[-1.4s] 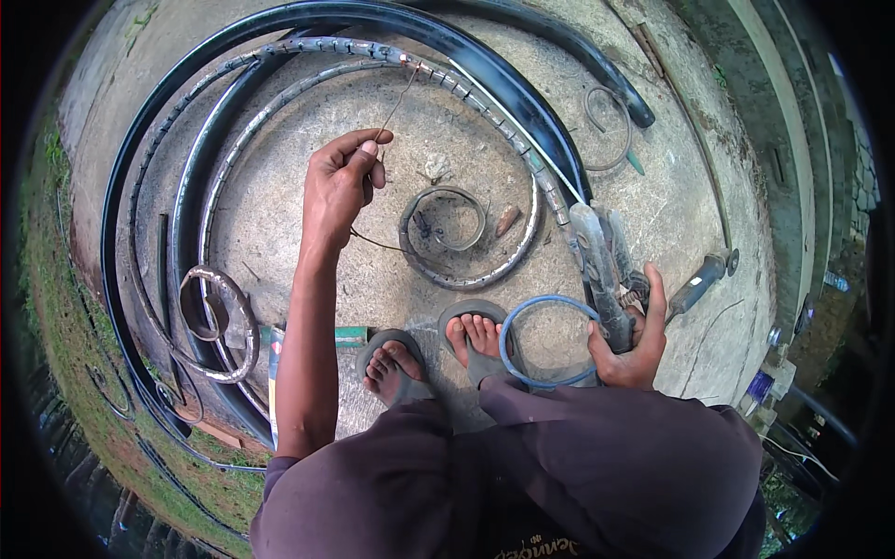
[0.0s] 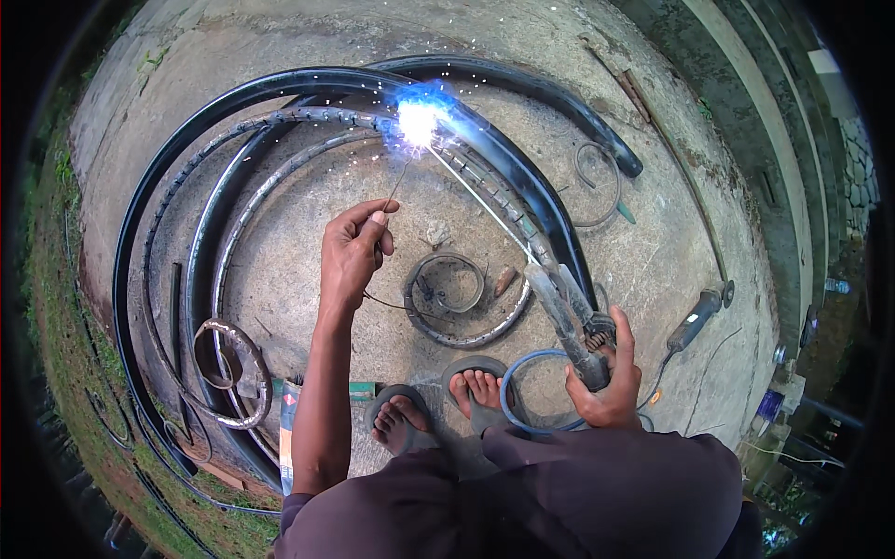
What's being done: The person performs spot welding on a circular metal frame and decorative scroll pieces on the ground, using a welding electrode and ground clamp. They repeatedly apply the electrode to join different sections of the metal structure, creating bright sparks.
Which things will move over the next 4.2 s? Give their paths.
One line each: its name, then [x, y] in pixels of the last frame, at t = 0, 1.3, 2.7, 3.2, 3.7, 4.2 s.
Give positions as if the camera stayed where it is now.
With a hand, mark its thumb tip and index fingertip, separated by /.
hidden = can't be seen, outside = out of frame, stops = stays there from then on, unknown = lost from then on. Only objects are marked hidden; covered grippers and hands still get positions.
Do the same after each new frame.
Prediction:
welding electrode holder with rod: [573, 321] [582, 329] [595, 339] [589, 339] [580, 335] [579, 327]
thin bent filler wire: [379, 218] [388, 217] [396, 237] [397, 224] [390, 220] [383, 217]
left hand: [382, 212]/[395, 206] [391, 214]/[404, 208] [397, 233]/[410, 227] [399, 221]/[411, 215] unknown
right hand: [575, 368]/[618, 304] [580, 374]/[624, 313] [588, 380]/[637, 321] [584, 382]/[631, 321] [582, 377]/[622, 316] [577, 373]/[620, 311]

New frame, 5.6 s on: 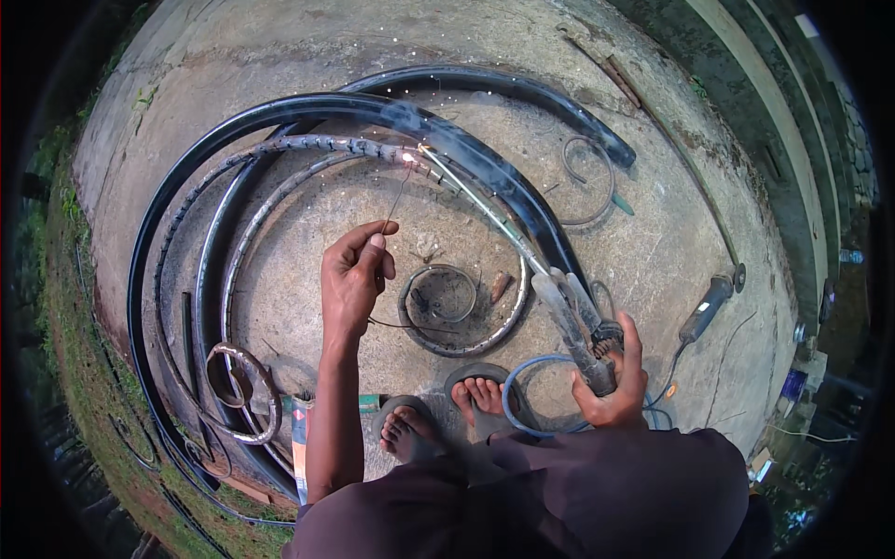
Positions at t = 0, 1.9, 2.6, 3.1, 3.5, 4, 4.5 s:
thin bent filler wire: [379, 239] [383, 242] [382, 241] [387, 242] [361, 261] [344, 263] [363, 264]
left hand: [381, 236]/[395, 227] [387, 235]/[398, 229] [384, 235]/[397, 228] [391, 236]/[400, 227] [364, 261]/[372, 253] [340, 266]/[354, 258] [359, 264]/[376, 259]
right hand: [579, 374]/[623, 309] [580, 374]/[619, 311] [574, 371]/[614, 305] [592, 380]/[634, 316] [580, 372]/[618, 307] [582, 373]/[624, 307] [596, 385]/[635, 320]

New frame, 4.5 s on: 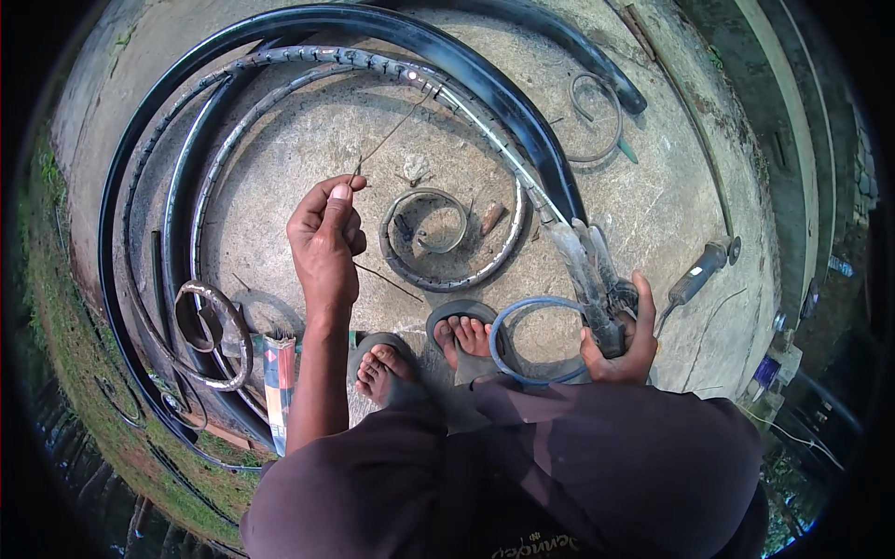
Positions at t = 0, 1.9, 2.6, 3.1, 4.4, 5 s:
thin bent filler wire: [347, 184] [351, 179] [344, 183] [359, 181] [366, 180] [368, 179]
left hand: [342, 184]/[361, 180] [348, 176]/[364, 174] [343, 179]/[359, 174] [356, 177]/[373, 176] [366, 176]/[380, 174] [364, 176]/[382, 176]
right hand: [590, 336]/[637, 273] [577, 323]/[626, 261] stops

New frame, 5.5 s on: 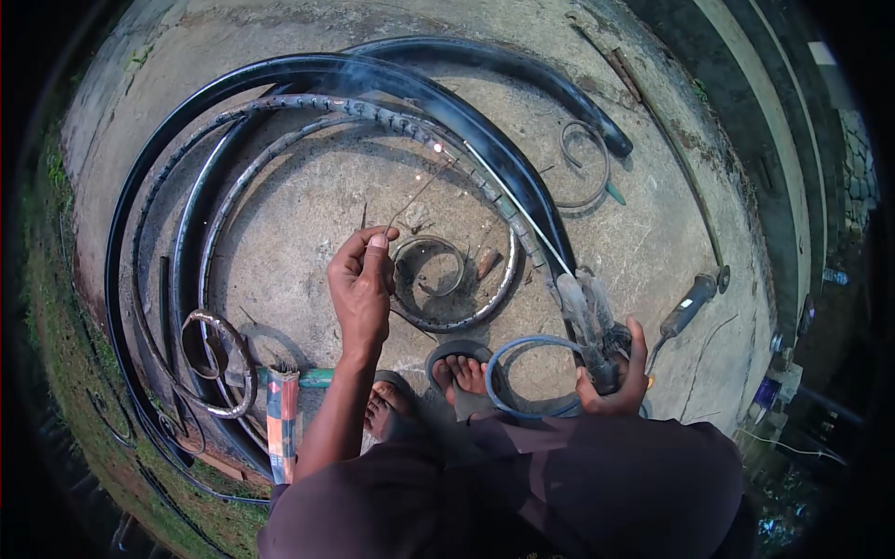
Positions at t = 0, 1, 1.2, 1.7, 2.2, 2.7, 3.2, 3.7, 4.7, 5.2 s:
welding electrode holder with rod: [592, 330] [582, 331] [581, 331] [592, 344] [587, 342] [585, 343] [608, 355] [596, 355] [591, 353] [603, 361]
thin bent filler wire: [382, 236] [388, 234] [389, 232] [403, 243] [403, 242] [403, 241] [405, 256] [417, 250] [419, 254] [429, 259]
left hand: [381, 233]/[394, 231] [386, 233]/[402, 231] [383, 232]/[399, 230] [402, 240]/[413, 240] [401, 241]/[415, 240] [400, 240]/[415, 238] [402, 255]/[416, 253] [415, 248]/[429, 245] [417, 252]/[428, 248] [429, 258]/[440, 255]
right hand: [583, 376]/[630, 318] [580, 375]/[623, 316] [581, 375]/[623, 317] [585, 389]/[630, 333] [582, 385]/[627, 328] [581, 384]/[626, 326] [593, 387]/[646, 338] [589, 393]/[636, 341] [585, 393]/[628, 340] [593, 397]/[643, 346]

